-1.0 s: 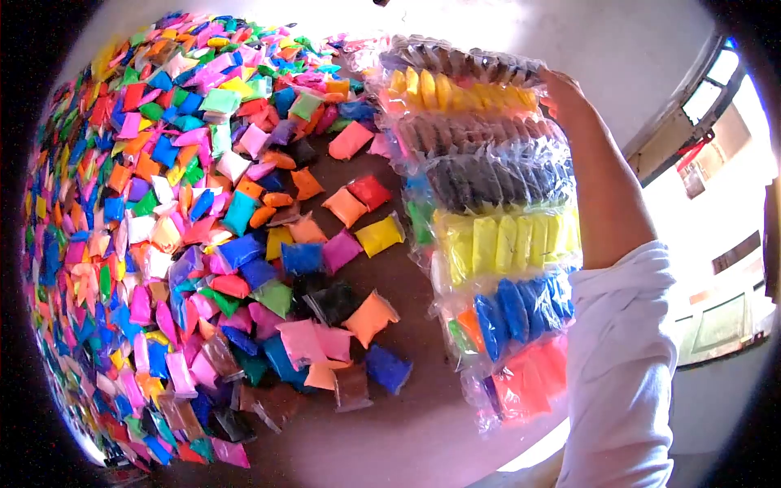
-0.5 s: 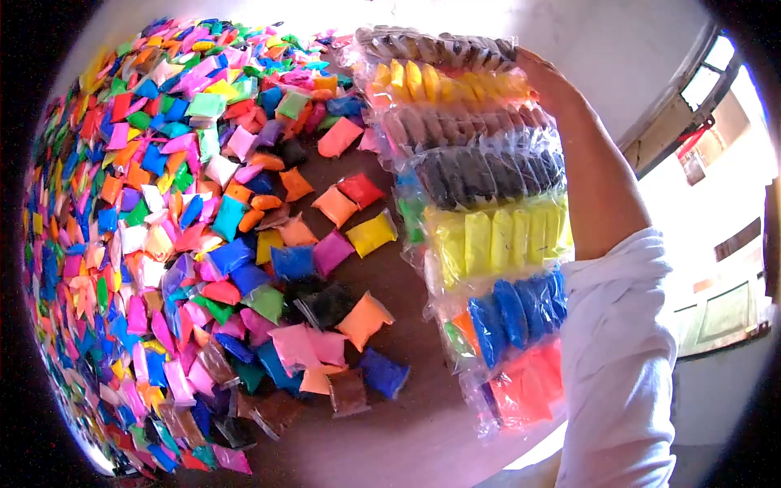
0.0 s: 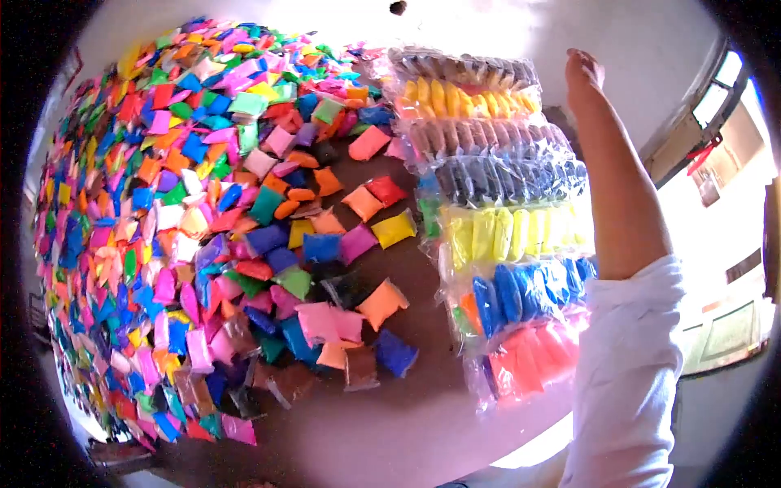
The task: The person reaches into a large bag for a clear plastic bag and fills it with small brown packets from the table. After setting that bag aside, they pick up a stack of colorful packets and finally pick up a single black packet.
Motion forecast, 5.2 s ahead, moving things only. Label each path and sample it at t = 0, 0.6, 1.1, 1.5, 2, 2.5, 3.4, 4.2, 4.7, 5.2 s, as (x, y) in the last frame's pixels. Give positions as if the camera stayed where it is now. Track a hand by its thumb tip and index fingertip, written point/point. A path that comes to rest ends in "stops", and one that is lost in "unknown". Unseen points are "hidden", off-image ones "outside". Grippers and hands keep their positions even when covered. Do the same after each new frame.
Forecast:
small black packet: (245, 401) (245, 401) (245, 401) (245, 401) (245, 401) (245, 401) (245, 401) (234, 416) (260, 456) (255, 479)
left hand: (271, 482)/outside (269, 484)/outside (269, 487)/outside outside (270, 487)/outside (269, 483)/outside (272, 483)/outside (269, 480)/outside outside outside
right hand: (566, 42)/(571, 47) (271, 439)/(274, 434) (307, 451)/(311, 449) (313, 449)/(315, 449) (310, 453)/(315, 451) (312, 449)/(318, 447) (253, 436)/(228, 424) (252, 432)/(239, 420) (246, 451)/(254, 454) outside

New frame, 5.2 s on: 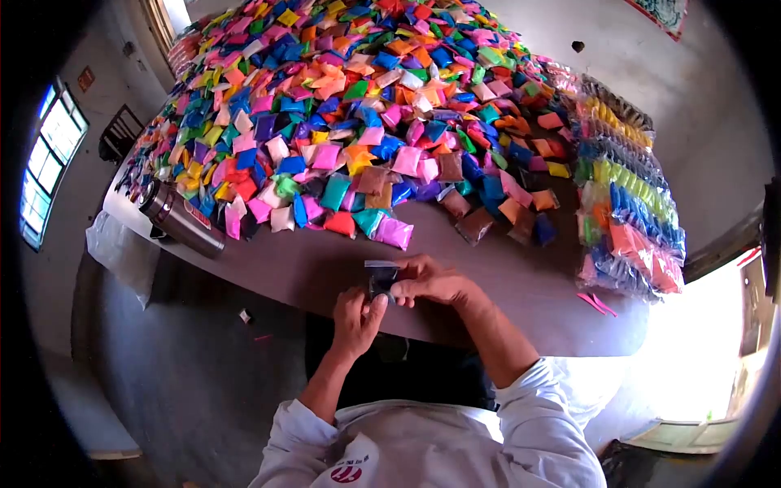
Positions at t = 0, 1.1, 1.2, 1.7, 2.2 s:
right hand: (389, 286)/(383, 283) (375, 285)/(395, 296) (375, 286)/(393, 297) (378, 282)/(383, 292) (382, 278)/(385, 289)

